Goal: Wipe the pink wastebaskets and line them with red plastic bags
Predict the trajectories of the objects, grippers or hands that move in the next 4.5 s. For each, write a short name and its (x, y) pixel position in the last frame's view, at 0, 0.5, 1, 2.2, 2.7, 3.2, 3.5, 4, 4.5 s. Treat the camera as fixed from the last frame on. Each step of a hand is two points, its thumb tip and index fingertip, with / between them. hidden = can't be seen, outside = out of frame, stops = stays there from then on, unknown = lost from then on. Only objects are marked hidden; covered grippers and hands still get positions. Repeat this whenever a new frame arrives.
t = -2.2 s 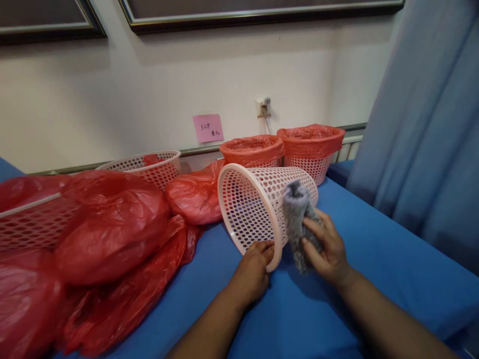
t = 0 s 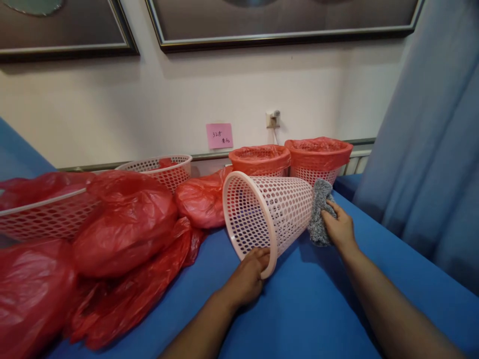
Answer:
pink perforated wastebasket: (269, 216) (263, 215) (268, 212) (260, 220) (261, 217) (256, 223) (257, 222) (255, 225) (262, 217)
gray knitted cleaning cloth: (322, 212) (284, 236) (272, 243) (313, 218) (281, 248) (306, 220) (289, 235) (299, 226) (277, 250)
left hand: (268, 271)/(288, 256) (270, 273)/(284, 257) (271, 265)/(275, 244) (264, 284)/(284, 260) (273, 273)/(277, 242) (274, 288)/(286, 257) (274, 287)/(290, 255) (270, 289)/(289, 256) (271, 277)/(274, 245)
right hand: (322, 208)/(324, 200) (285, 258)/(282, 236) (287, 263)/(272, 248) (312, 212)/(314, 204) (296, 267)/(280, 255) (307, 223)/(307, 207) (302, 246)/(293, 228) (303, 236)/(298, 217) (297, 272)/(279, 259)

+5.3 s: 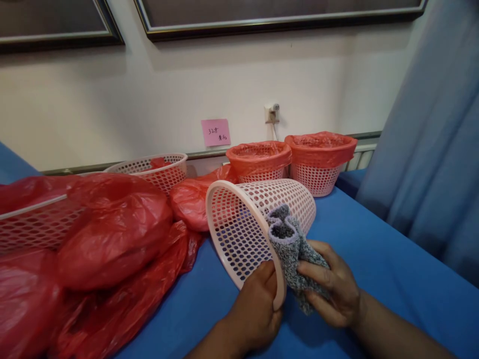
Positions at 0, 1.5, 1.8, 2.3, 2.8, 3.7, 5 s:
gray knitted cleaning cloth: (293, 256) (317, 220) (298, 252) (313, 229) (305, 230) (322, 220) (298, 250)
left hand: (282, 309)/(297, 271) (280, 307)/(293, 270) (275, 305)/(292, 261) (270, 301)/(290, 263) (278, 279)/(279, 248) (272, 307)/(295, 267) (280, 291)/(300, 264)
right hand: (310, 287)/(295, 271) (317, 217)/(317, 206) (307, 271)/(296, 254) (314, 232)/(311, 214) (309, 230)/(304, 214) (323, 212)/(323, 204) (310, 274)/(299, 253)

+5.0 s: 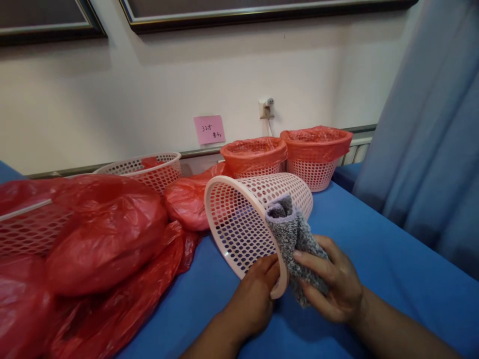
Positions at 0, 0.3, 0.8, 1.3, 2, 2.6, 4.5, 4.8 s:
pink perforated wastebasket: (257, 222) (260, 219) (255, 222) (258, 214) (264, 218) (270, 214) (263, 214) (262, 216)
gray knitted cleaning cloth: (294, 247) (287, 250) (309, 220) (285, 253) (291, 241) (300, 232) (285, 253) (299, 228)
left hand: (278, 287)/(297, 260) (281, 283)/(291, 255) (278, 289)/(293, 255) (270, 275)/(274, 278) (267, 292)/(282, 280) (277, 281)/(278, 255) (275, 282)/(279, 251) (270, 274)/(280, 257)
right hand: (307, 271)/(295, 250) (300, 280)/(284, 262) (313, 224)/(311, 206) (299, 277)/(283, 257) (305, 260)/(296, 238) (305, 238)/(300, 217) (299, 278)/(278, 264) (309, 232)/(303, 216)

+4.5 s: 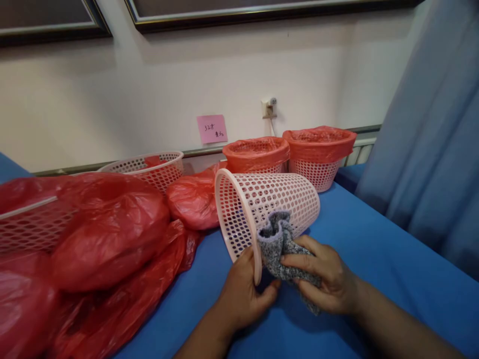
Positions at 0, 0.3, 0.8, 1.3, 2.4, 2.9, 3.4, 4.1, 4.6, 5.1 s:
gray knitted cleaning cloth: (287, 254) (301, 229) (295, 255) (322, 214) (298, 232) (330, 213) (291, 251) (313, 220) (292, 249) (311, 221)
right hand: (300, 279)/(279, 265) (310, 233)/(304, 217) (307, 278)/(295, 259) (324, 216)/(324, 200) (307, 255)/(300, 231) (329, 206)/(327, 198) (304, 274)/(286, 259) (315, 221)/(316, 206) (304, 268)/(294, 246) (315, 227)/(312, 209)

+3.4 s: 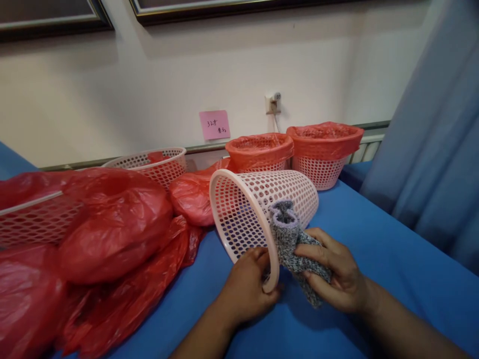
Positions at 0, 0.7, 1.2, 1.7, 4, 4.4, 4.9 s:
gray knitted cleaning cloth: (296, 248) (317, 218) (296, 246) (316, 218) (289, 240) (330, 207) (295, 236)
left hand: (280, 286)/(287, 257) (275, 275)/(289, 253) unknown
right hand: (308, 272)/(290, 257) (320, 219)/(320, 203) (308, 265)/(298, 243) (319, 224)/(317, 206) (303, 267)/(286, 249) (328, 207)/(330, 196) (305, 259)/(295, 239)

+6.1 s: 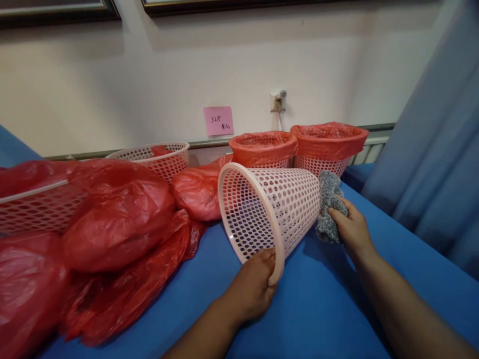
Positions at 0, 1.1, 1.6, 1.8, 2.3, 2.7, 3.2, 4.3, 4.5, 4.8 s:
pink perforated wastebasket: (269, 212) (267, 208) (266, 207) (269, 209) (279, 210) (270, 209) (263, 208) stops
gray knitted cleaning cloth: hidden (296, 236) (315, 209) (327, 213) (298, 236) (318, 211) (311, 215) (317, 210) (297, 230) (313, 214)
left hand: (275, 281)/(294, 256) (279, 270)/(289, 251) (274, 261)/(283, 244) (276, 272)/(288, 258) (277, 273)/(298, 256) (270, 272)/(288, 252) (274, 266)/(284, 249) unknown

